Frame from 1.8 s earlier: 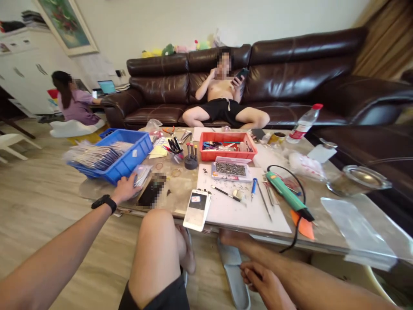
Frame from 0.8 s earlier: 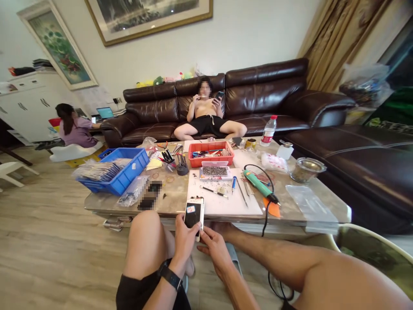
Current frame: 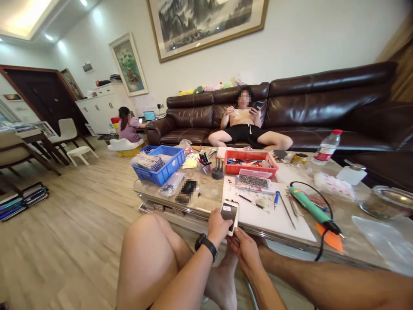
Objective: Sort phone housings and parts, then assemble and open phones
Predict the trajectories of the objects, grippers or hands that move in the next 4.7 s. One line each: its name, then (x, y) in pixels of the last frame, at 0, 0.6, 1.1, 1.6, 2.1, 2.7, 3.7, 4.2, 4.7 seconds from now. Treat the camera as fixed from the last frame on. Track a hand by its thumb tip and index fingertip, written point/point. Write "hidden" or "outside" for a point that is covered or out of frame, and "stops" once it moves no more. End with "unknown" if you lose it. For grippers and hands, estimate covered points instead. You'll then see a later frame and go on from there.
white phone with sticker on screen: (228, 217) (238, 220) (238, 219) (237, 218) (240, 213) (239, 210) (245, 200) stops
bagged white phone with red-bordered label: (172, 183) (172, 183) (179, 178) (178, 181) (178, 180) (176, 184) (175, 184) (173, 179) (220, 218)
left hand: (230, 221)/(226, 212) (202, 174)/(197, 173) (179, 185)/(173, 176) (175, 185)/(172, 176) (177, 187)/(173, 177) (177, 187)/(172, 182) (175, 189)/(172, 182) (177, 182)/(174, 180) (219, 213)/(220, 212)
right hand: (231, 226)/(231, 225) (241, 229)/(243, 230) unknown

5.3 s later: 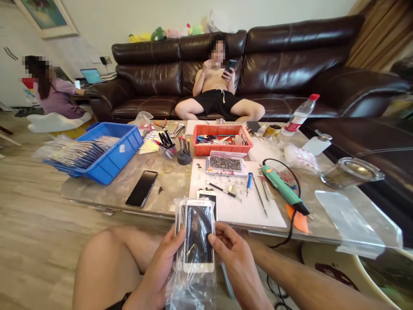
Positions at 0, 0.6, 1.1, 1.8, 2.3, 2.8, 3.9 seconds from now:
bagged white phone with red-bordered label: (199, 236) (200, 236) (204, 238) (216, 237) (219, 245) (215, 235) (211, 240)
bagged phone with pale back: hidden hidden hidden (193, 227) (228, 235) (261, 244) (265, 249)
left hand: (189, 230)/(192, 224) (196, 233)/(194, 222) (199, 229)/(211, 229) (214, 230)/(217, 224) (238, 252)/(220, 229) (225, 245)/(220, 226) (209, 227)/(216, 225)
right hand: (208, 231)/(206, 226) (232, 229)/(225, 235) outside/(303, 266) (244, 244)/(236, 225) unknown

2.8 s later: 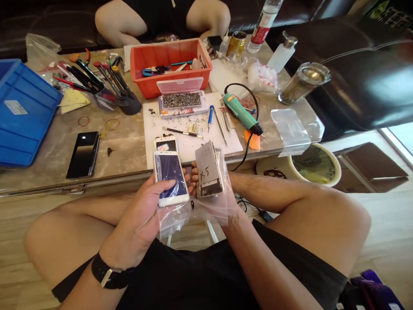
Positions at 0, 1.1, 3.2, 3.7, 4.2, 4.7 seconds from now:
bagged white phone with red-bordered label: (170, 177) (166, 182) (171, 226) (177, 223) (182, 221) (195, 222)
bagged phone housing marked X5: (208, 169) (211, 173) (115, 150) stops
bagged phone with pale back: (219, 171) (224, 173) (131, 150) stops
small black phone part: hidden (193, 204) (193, 204) (200, 205) (211, 206) (231, 209)
left hand: (179, 182)/(177, 168) (162, 172)/(171, 168) (173, 208)/(174, 212) (176, 196)/(178, 199) (183, 205)/(179, 201) (185, 204)/(186, 210)
right hand: (208, 163)/(196, 167) (224, 165)/(205, 160) (193, 208)/(197, 209) unknown

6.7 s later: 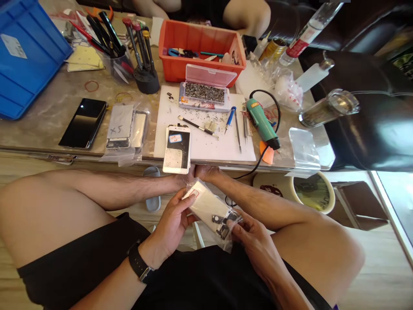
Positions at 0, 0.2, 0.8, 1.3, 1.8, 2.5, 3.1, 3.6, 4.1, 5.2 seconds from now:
bagged white phone with red-bordered label: (210, 209) (200, 215) (184, 205) (184, 202) (182, 203) (184, 203) (188, 200) (189, 209) (193, 217) (197, 220)
small black phone part: (221, 221) (212, 225) (191, 221) (193, 216) (188, 216) (188, 221) (193, 220) (198, 231) (196, 237) (200, 226)
left hand: (198, 195)/(199, 187) (190, 189)/(196, 185) (165, 178)/(190, 186) (164, 177)/(185, 179) (167, 180)/(187, 184) (173, 179)/(193, 187) (174, 176)/(198, 179) (171, 184)/(198, 190) (179, 185)/(202, 193) (196, 204)/(191, 180)
right hand: (227, 219)/(220, 211) (215, 221)/(208, 217) (199, 221)/(204, 215) (203, 226)/(206, 225) (206, 231)/(199, 229) (203, 221)/(196, 220) (206, 223)/(202, 225) (211, 232)/(207, 239) (208, 244)/(201, 251) (210, 237)/(210, 238)

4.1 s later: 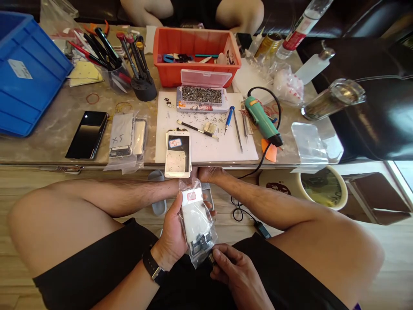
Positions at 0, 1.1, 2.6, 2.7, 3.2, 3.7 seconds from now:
bagged white phone with red-bordered label: (197, 220) (201, 223) (199, 232) (201, 232) (198, 226) (192, 219)
small black phone part: (201, 240) (204, 229) (202, 231) (204, 224) (195, 193) (194, 190)
left hand: (182, 189)/(204, 195) (199, 206)/(193, 183) (178, 191)/(209, 199) (186, 193)/(212, 204) (194, 200)/(207, 205) (197, 214)/(205, 205)
right hand: (214, 247)/(207, 254) (215, 240)/(216, 240) (204, 246)/(206, 248) (207, 236)/(205, 243) (205, 234)/(205, 244) (213, 237)/(208, 258)

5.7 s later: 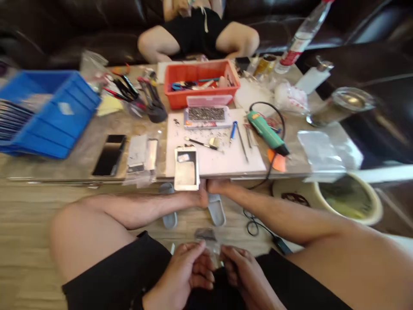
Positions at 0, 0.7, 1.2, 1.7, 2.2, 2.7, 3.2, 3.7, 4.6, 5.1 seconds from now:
bagged white phone with red-bordered label: (208, 243) (208, 239) (219, 232) (214, 232) (214, 234) (215, 239) (216, 246) (155, 234) (78, 153) (78, 153)
right hand: (220, 246)/(227, 264) (224, 249)/(221, 260) (227, 242)/(220, 257) (225, 243)/(220, 253) (223, 243)/(220, 255) (227, 240)/(222, 259) (208, 239)/(207, 268) (205, 166)/(196, 182) unknown

